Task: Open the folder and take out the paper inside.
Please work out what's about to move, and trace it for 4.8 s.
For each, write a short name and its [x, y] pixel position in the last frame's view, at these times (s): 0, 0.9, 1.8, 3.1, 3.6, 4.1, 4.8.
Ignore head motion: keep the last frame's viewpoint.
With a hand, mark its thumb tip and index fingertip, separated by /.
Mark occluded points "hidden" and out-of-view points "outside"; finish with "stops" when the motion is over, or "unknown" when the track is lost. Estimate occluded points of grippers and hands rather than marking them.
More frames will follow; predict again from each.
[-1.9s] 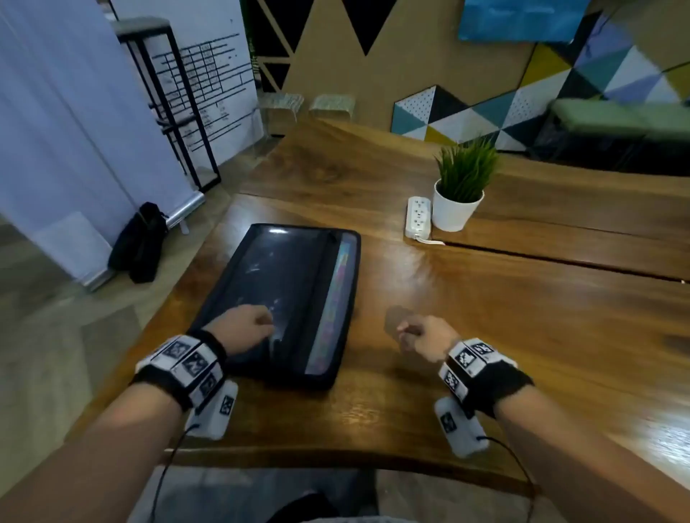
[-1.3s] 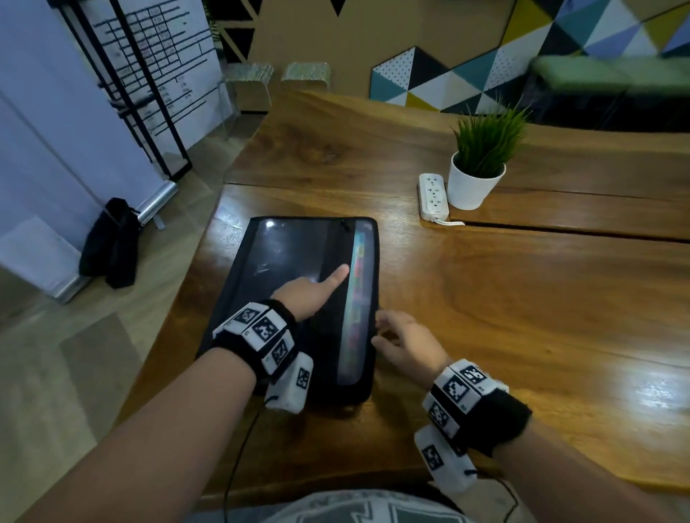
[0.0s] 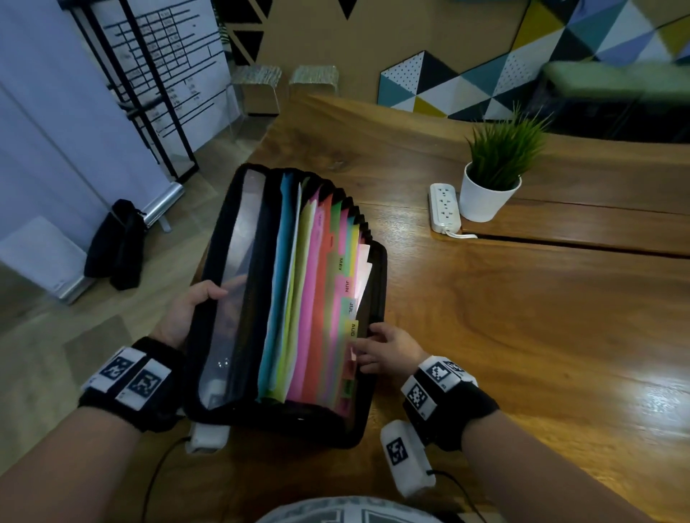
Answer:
black expanding folder with colored dividers: [293, 307] [286, 303] [314, 312] [317, 311] [332, 314] [327, 319] [332, 321]
printed sheets headed January: hidden hidden [313, 301] [416, 292] [475, 350] [492, 347] [492, 347]
left hand: [233, 283]/[261, 276] [202, 290]/[232, 280] [279, 301]/[313, 302] [302, 294]/[319, 303] [275, 291]/[307, 283] [278, 293]/[310, 292] [295, 309]/[310, 330]
right hand: [354, 344]/[368, 328] [353, 338]/[363, 323] [320, 309]/[330, 311] [481, 317]/[485, 318] [535, 371]/[549, 356] [345, 328]/[344, 300] [339, 306]/[362, 325]

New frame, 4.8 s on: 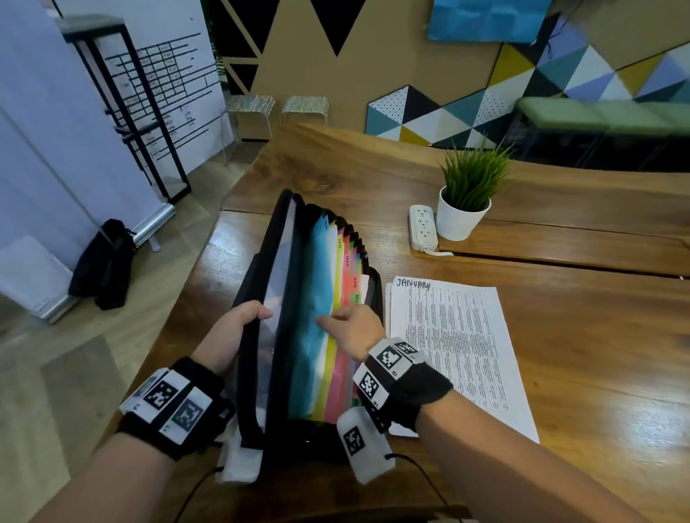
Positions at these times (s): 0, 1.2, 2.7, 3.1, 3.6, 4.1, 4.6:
printed sheets headed May: [327, 313] [392, 309] [465, 349] [465, 349] hidden hidden hidden
printed task list sheets headed June: hidden hidden [329, 302] [359, 302] [466, 357] [454, 369] [449, 373]
left hand: [276, 317]/[288, 335] [279, 313]/[271, 324] [261, 308]/[275, 305] [260, 306]/[288, 303] [255, 297]/[273, 290] [270, 305]/[303, 300] [276, 303]/[276, 317]
right hand: [319, 316]/[339, 333] [443, 320]/[440, 318] [322, 352]/[320, 322] [389, 322]/[368, 311] [520, 386]/[542, 342] [448, 355]/[447, 327] [404, 339]/[403, 288]

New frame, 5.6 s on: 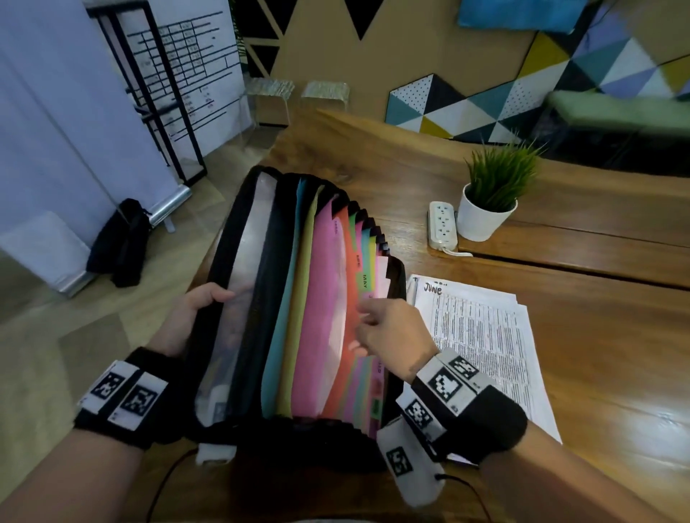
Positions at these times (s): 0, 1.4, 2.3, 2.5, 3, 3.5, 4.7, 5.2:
black expanding folder with colored dividers: [302, 318] [307, 324] [306, 321] [306, 321] [305, 323] [308, 324] [304, 327] [281, 319]
printed sheets headed December: [336, 318] [470, 375] [480, 375] [480, 375] [480, 375] [480, 375] [480, 375] hidden
left hand: [234, 299]/[270, 285] [244, 291]/[280, 285] [248, 284]/[284, 281] [249, 286]/[285, 279] [246, 287]/[285, 282] [258, 289]/[289, 290] [242, 291]/[275, 280] [198, 287]/[220, 284]
right hand: [359, 323]/[350, 322] [515, 376]/[535, 345] [410, 397]/[409, 394] [422, 396]/[413, 396] [418, 398]/[424, 404] [413, 409]/[411, 405] [394, 445]/[401, 401] [349, 317]/[343, 309]

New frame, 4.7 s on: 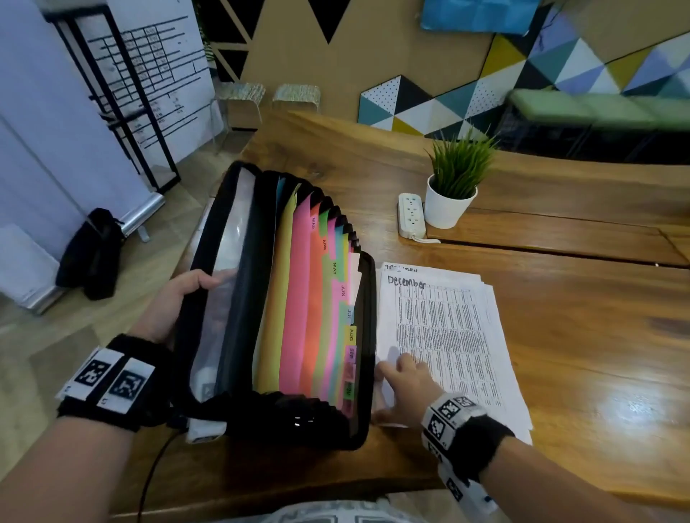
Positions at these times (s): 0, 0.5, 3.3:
black expanding folder with colored dividers: [280, 311] [258, 306] [267, 287]
left hand: [218, 279]/[250, 268] [175, 277]/[197, 277] [157, 247]/[205, 239]
right hand: [373, 419]/[378, 378] [320, 294]/[314, 288] [484, 309]/[495, 289]

